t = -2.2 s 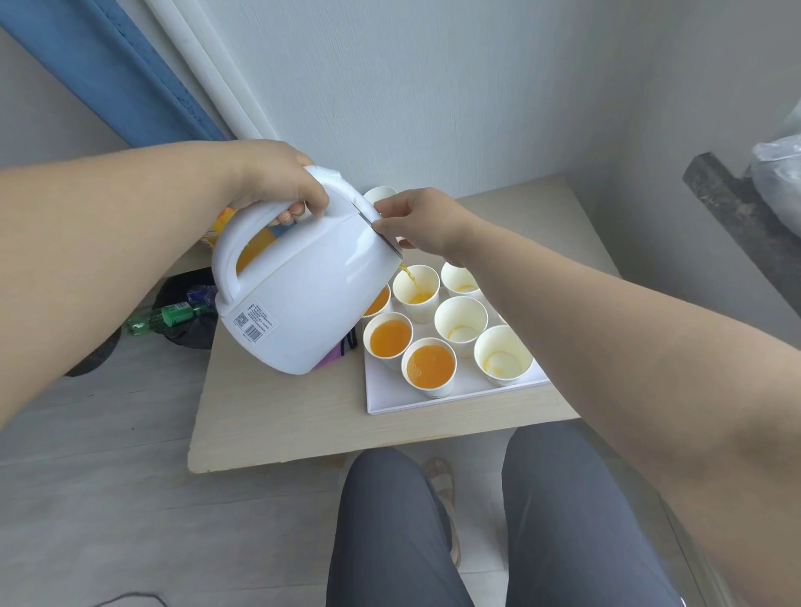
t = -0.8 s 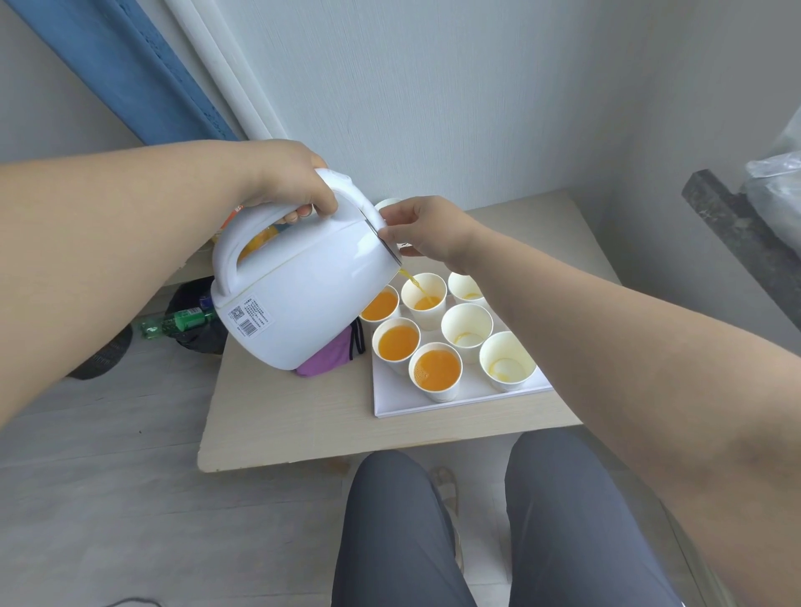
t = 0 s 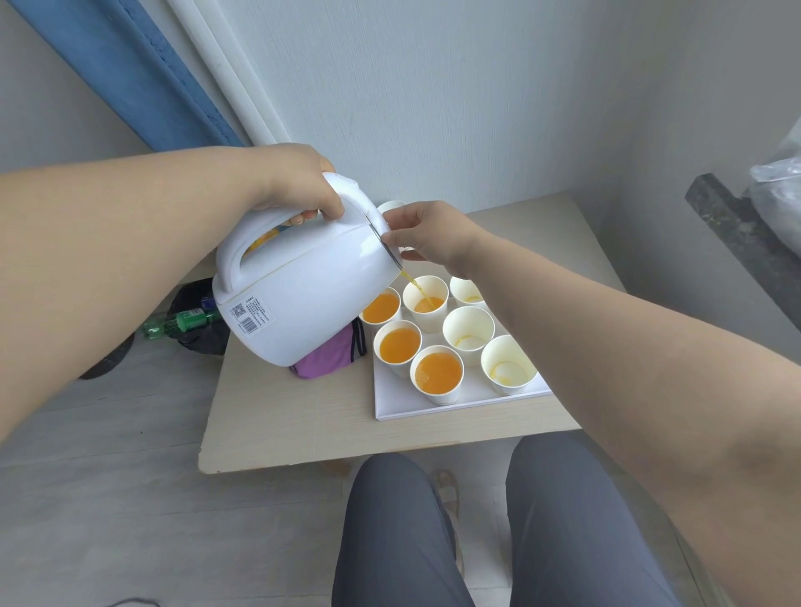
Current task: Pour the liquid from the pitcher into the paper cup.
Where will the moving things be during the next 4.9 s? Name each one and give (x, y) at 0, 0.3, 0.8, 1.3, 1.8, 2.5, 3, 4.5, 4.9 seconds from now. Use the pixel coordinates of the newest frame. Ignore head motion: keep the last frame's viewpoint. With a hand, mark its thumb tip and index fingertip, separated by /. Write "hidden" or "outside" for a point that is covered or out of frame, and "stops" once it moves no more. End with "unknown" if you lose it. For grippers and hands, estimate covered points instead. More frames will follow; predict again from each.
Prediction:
left hand: (331, 216)/(327, 210) (334, 218)/(330, 211) (336, 217)/(332, 212) (334, 218)/(328, 213) (334, 211)/(329, 208) (336, 213)/(330, 210) (339, 211)/(335, 206) (342, 212)/(341, 206) (348, 210)/(347, 204)

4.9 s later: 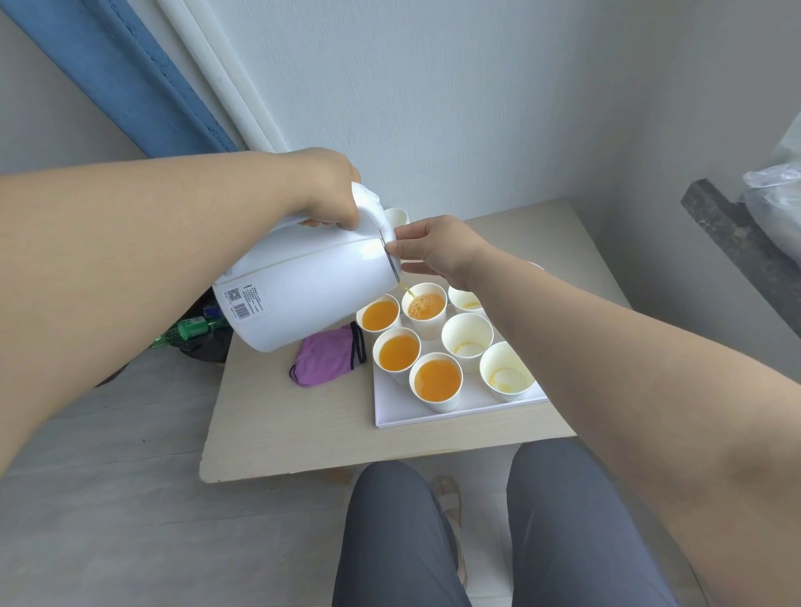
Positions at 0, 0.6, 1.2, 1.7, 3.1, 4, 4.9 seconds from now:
white electric kettle: (309, 275) (314, 270) (313, 267) (314, 271) (378, 331) (377, 317) (377, 309)
left hand: (345, 220)/(344, 214) (353, 215)/(353, 211) (352, 211)/(351, 207) (349, 218)/(349, 212) (396, 265)/(398, 250) (417, 255)/(417, 250) (436, 250)/(421, 247)
right hand: (386, 250)/(388, 244) (393, 248)/(391, 244) (392, 245)/(392, 240) (392, 248)/(392, 242) (448, 270)/(441, 284) (458, 273)/(448, 275) (464, 274)/(452, 274)

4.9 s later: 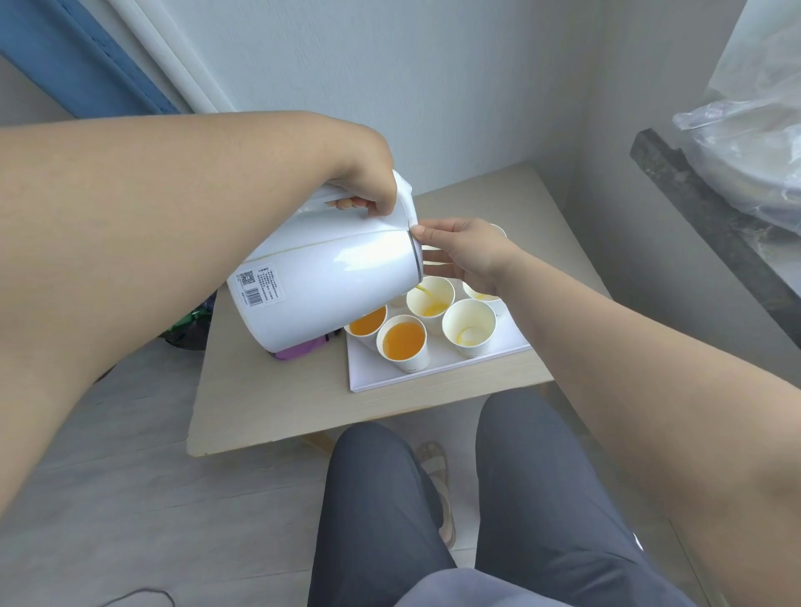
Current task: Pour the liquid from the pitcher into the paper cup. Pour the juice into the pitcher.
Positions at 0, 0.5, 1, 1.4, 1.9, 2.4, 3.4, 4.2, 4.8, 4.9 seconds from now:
white electric kettle: (329, 269) (325, 265) (329, 266) (333, 265) (341, 264) (348, 266) (334, 274) (270, 373) stops
left hand: (377, 206)/(366, 206) (373, 208)/(366, 208) (378, 210)/(366, 208) (383, 209)/(376, 210) (393, 210)/(385, 212) (400, 212)/(393, 214) (314, 216)/(303, 207) (188, 400)/(177, 369) (189, 394)/(178, 371) (179, 394)/(163, 354)
right hand: (411, 231)/(402, 233) (407, 236)/(398, 233) (411, 239)/(404, 234) (416, 241)/(409, 234) (424, 238)/(415, 232) (431, 243)/(421, 236) (374, 202)/(379, 232) (222, 354)/(208, 327) (229, 371)/(199, 346) (226, 372)/(214, 340)

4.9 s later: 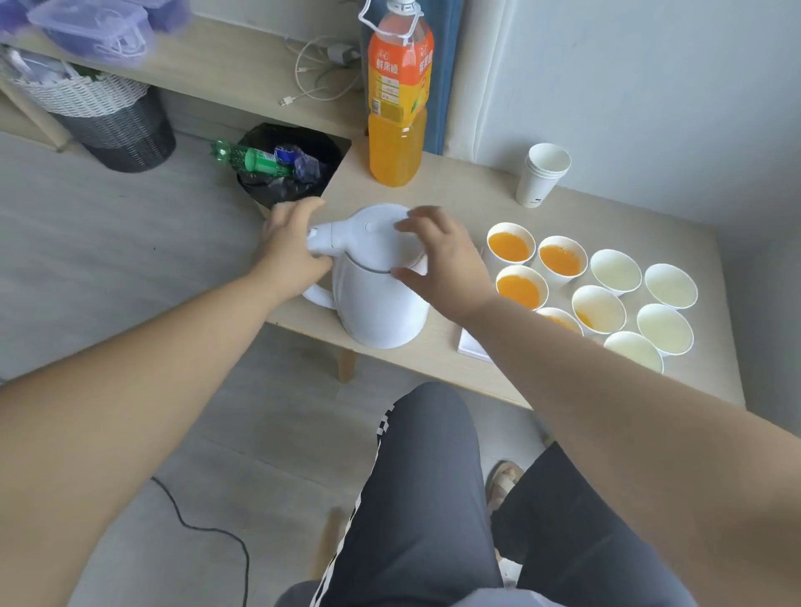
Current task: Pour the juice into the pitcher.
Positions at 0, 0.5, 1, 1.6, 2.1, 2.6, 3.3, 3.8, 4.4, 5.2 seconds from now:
white electric kettle: (380, 278) (386, 277) (356, 260) (344, 246) stops
large orange juice bottle: (398, 98) (398, 98) (398, 98) (398, 98) (398, 98) (399, 100) (432, 125) (467, 165) (426, 302) (425, 301)
left hand: (322, 259)/(323, 207) (386, 275)/(373, 220) (349, 252)/(297, 173) (282, 205)/(284, 162) (388, 54)/(340, 25) (435, 62)/(386, 50) (461, 108)/(428, 68) (511, 144)/(467, 84) (457, 316)/(423, 249) (455, 319)/(421, 245)
right hand: (396, 269)/(398, 228) (386, 289)/(412, 267) (354, 266)/(382, 250) (393, 236)/(408, 221) (410, 43)/(424, 30) outside outside outside (422, 193)/(457, 172) (401, 215)/(454, 207)

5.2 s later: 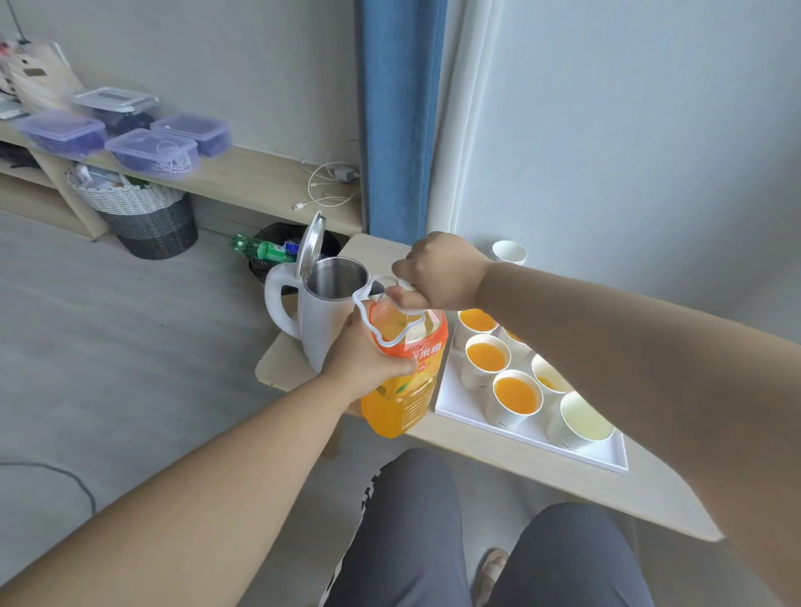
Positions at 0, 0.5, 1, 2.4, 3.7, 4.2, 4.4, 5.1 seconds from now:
left hand: (422, 366)/(398, 310) (427, 368)/(401, 312) (429, 367)/(397, 310) (432, 365)/(384, 308) (432, 362)/(376, 313) (428, 361)/(374, 313) (430, 362)/(374, 314) (411, 377)/(385, 318)
right hand: (378, 282)/(419, 280) (384, 283)/(407, 267) (393, 293)/(413, 273) (404, 290)/(408, 273) (451, 440)/(468, 430) (453, 433)/(462, 426) (457, 436)/(469, 430) (410, 421)/(401, 357)

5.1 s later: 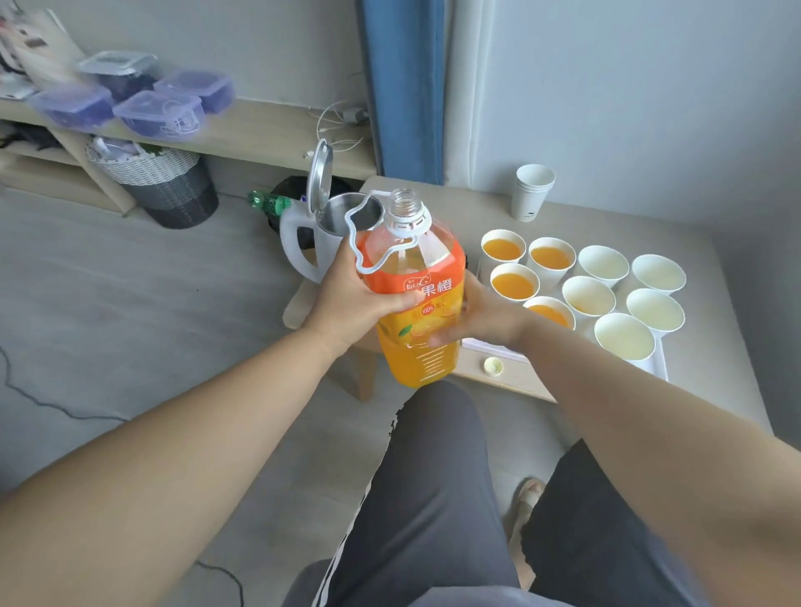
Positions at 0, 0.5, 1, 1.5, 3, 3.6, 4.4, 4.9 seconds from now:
large orange juice bottle: (416, 298) (447, 237) (507, 222) (509, 222) (477, 220) (482, 219) (486, 220) (487, 222)
left hand: (428, 295)/(398, 240) (431, 190)/(398, 138) (468, 165)/(402, 110) (458, 157)/(380, 146) (411, 167)/(356, 180) (414, 166)/(361, 180) stops
right hand: (433, 346)/(420, 284) (440, 297)/(460, 216) (498, 254)/(509, 159) (489, 252)/(490, 166) (458, 243)/(455, 182) (461, 243)/(457, 182) stops

